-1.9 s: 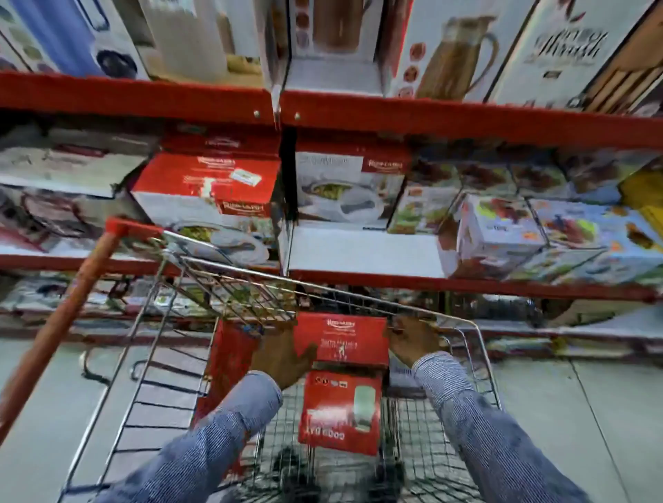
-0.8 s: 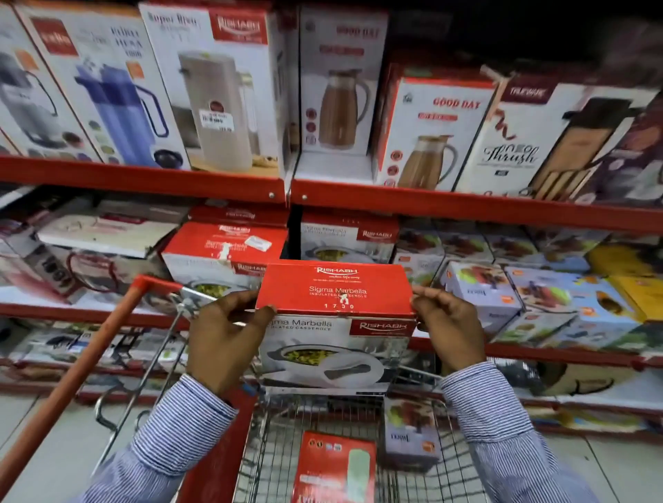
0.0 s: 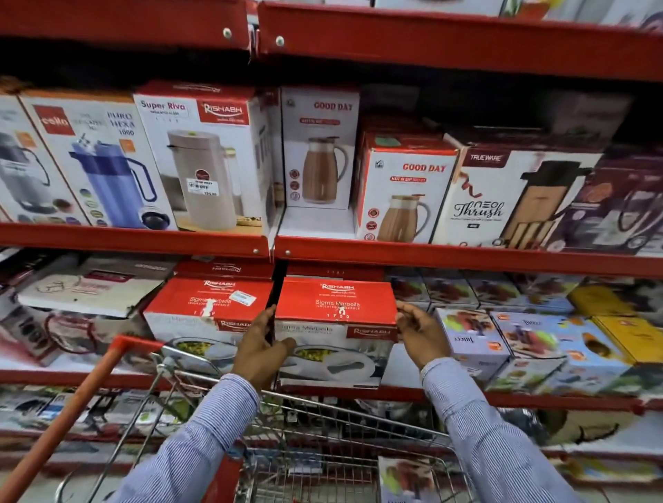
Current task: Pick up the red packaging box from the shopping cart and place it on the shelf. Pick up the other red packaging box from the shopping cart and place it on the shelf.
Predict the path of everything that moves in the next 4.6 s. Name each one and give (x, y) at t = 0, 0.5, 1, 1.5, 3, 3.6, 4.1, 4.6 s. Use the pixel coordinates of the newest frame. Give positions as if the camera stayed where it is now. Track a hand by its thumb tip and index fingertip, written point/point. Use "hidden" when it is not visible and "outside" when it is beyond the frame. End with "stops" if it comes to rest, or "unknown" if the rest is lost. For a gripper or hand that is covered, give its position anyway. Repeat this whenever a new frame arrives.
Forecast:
red and white Rishabh casserole box: (335, 330) (333, 325) (332, 330) (332, 314) stops
red-topped Good Day blue flask box: outside outside outside outside (310, 160) (314, 155) (319, 167) (318, 169)
left hand: (292, 346)/(277, 307) (292, 340)/(277, 302) (303, 338)/(281, 302) outside (235, 91)/(242, 103) (274, 122)/(275, 117) (291, 122)/(282, 96) (330, 189)/(309, 125)
right hand: (398, 314)/(391, 304) (395, 303)/(391, 292) (388, 327)/(390, 311) outside (388, 118)/(390, 96) (369, 135)/(373, 111) (347, 126)/(354, 108) (357, 196)/(386, 130)

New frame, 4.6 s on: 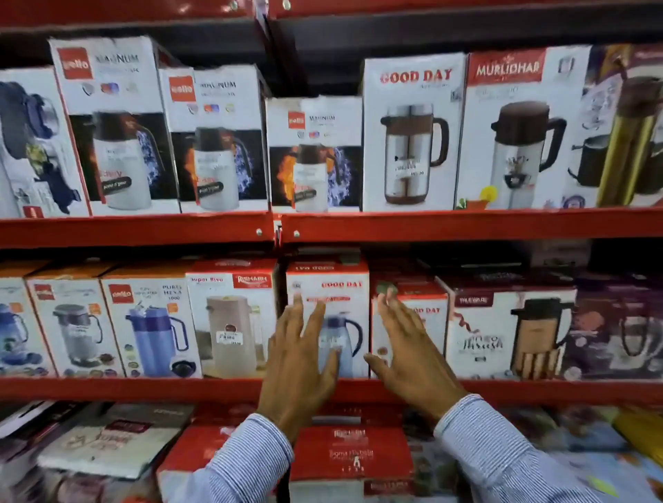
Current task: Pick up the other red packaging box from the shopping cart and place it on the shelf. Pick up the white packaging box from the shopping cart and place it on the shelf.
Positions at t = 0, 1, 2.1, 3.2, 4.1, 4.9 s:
small white juicer box: hidden outside outside outside (466, 498) (467, 498)
left hand: (340, 348)/(320, 297) outside outside outside/(427, 495) outside/(435, 501) outside
right hand: (364, 352)/(382, 294) outside outside outside outside/(449, 449) outside/(453, 453)

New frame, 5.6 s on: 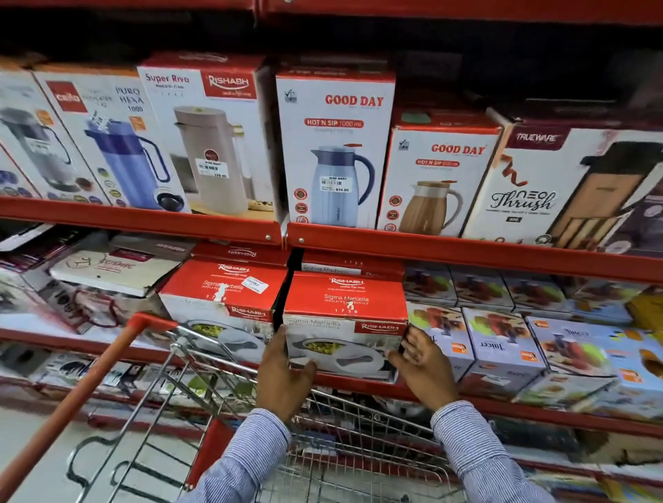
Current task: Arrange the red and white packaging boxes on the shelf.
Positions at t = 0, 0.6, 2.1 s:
left hand: (312, 362)/(288, 328) (309, 368)/(288, 327) (309, 237)/(289, 199)
right hand: (384, 354)/(401, 324) (385, 359)/(401, 331) (358, 228)/(372, 205)

